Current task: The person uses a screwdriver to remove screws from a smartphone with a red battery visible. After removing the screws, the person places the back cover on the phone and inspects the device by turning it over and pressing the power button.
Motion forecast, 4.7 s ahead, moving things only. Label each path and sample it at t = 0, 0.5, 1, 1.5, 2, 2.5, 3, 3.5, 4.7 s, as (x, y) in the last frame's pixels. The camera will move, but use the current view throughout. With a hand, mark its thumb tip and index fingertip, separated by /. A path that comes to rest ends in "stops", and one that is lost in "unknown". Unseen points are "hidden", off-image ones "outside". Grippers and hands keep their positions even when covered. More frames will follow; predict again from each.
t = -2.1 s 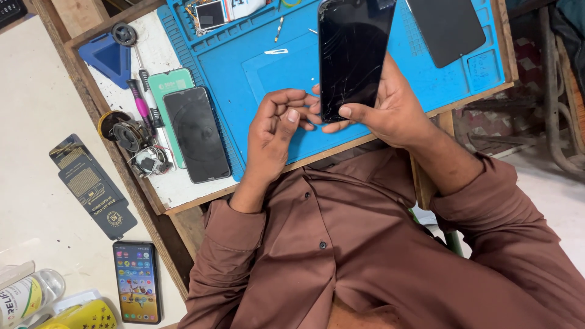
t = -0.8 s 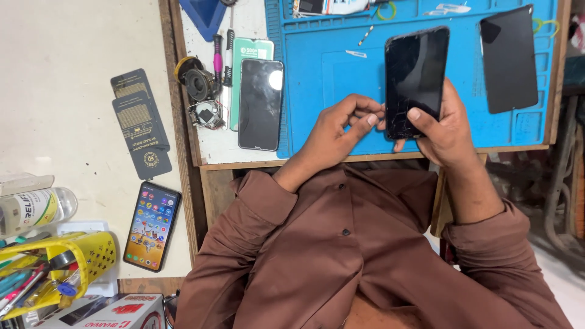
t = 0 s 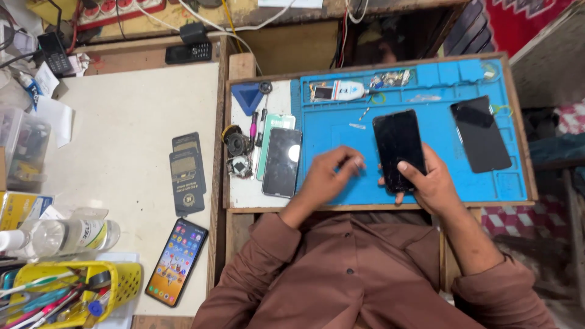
black smartphone with cracked screen: (400, 151) (392, 162) (389, 161) (389, 162) (389, 160) (393, 162) stops
smartphone with blue back: (282, 162) (282, 162) (290, 165) (327, 151) (356, 155) (372, 169) (383, 190) (391, 197) (393, 183)
left hand: (358, 160)/(359, 158) (296, 156)/(275, 126) (305, 161)/(285, 128) (332, 173)/(334, 120) (363, 185)/(342, 120) (379, 189)/(357, 142) (383, 205)/(372, 178) (380, 214)/(372, 199) (354, 191)/(355, 182)
right hand: (400, 162)/(396, 145) (391, 171)/(396, 150) (393, 168)/(402, 143) (395, 170)/(406, 146) (395, 173)/(408, 148) (398, 178)/(414, 150) (380, 199)/(390, 186) (384, 209)/(392, 195) (376, 202)/(393, 183)

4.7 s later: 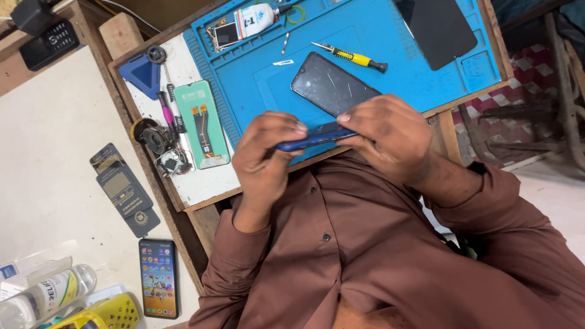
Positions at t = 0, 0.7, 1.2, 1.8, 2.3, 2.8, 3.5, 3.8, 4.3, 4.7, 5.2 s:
smartphone with blue back: (327, 136) (329, 131) (339, 133) (335, 135) (334, 142) (332, 146) (333, 145) (334, 145) (334, 140) (338, 148) (339, 153)
left hand: (303, 146)/(300, 134) (299, 140)/(306, 129) (306, 146)/(305, 146) (327, 171)/(326, 171) (332, 162)/(330, 161) (333, 161)/(329, 158) (330, 162)/(326, 156) (326, 160)/(323, 152) (310, 153)/(300, 151) (322, 167)/(302, 179) (325, 168)/(297, 189)
right hand: (334, 146)/(342, 121) (343, 141)/(357, 120) (361, 142)/(367, 123) (350, 173)/(362, 157) (353, 165)/(356, 154) (356, 162)/(356, 152) (342, 156)/(345, 150) (339, 157)/(344, 146) (347, 149)/(350, 126) (365, 152)/(366, 148) (364, 173)/(365, 149)

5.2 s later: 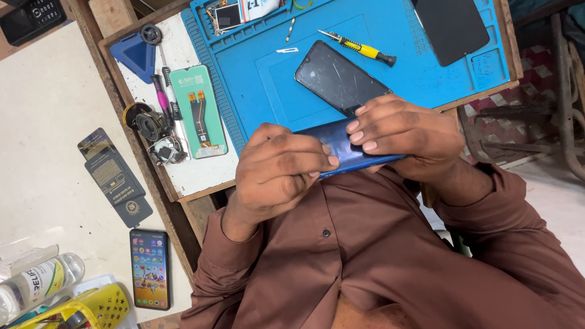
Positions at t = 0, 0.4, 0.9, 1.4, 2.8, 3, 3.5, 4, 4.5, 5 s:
smartphone with blue back: (343, 149) (341, 142) (311, 133) (329, 127) (329, 139) (331, 140) (328, 130) (341, 125) (435, 24) (437, 20)
left hand: (327, 164)/(298, 185) (314, 160)/(288, 165) (294, 142)/(266, 134) (301, 139)/(304, 120) (331, 123)/(326, 115) (336, 125)/(329, 116) (315, 119)/(314, 107) (305, 118)/(304, 94) (286, 91)/(291, 89) (299, 93)/(302, 90)
right hand: (367, 171)/(369, 146) (390, 161)/(376, 139) (361, 136)/(357, 113) (363, 132)/(371, 107) (340, 162)/(329, 107) (339, 160)/(328, 108) (329, 156)/(320, 103) (329, 147)/(334, 89) (403, 54)/outside (410, 42)/outside

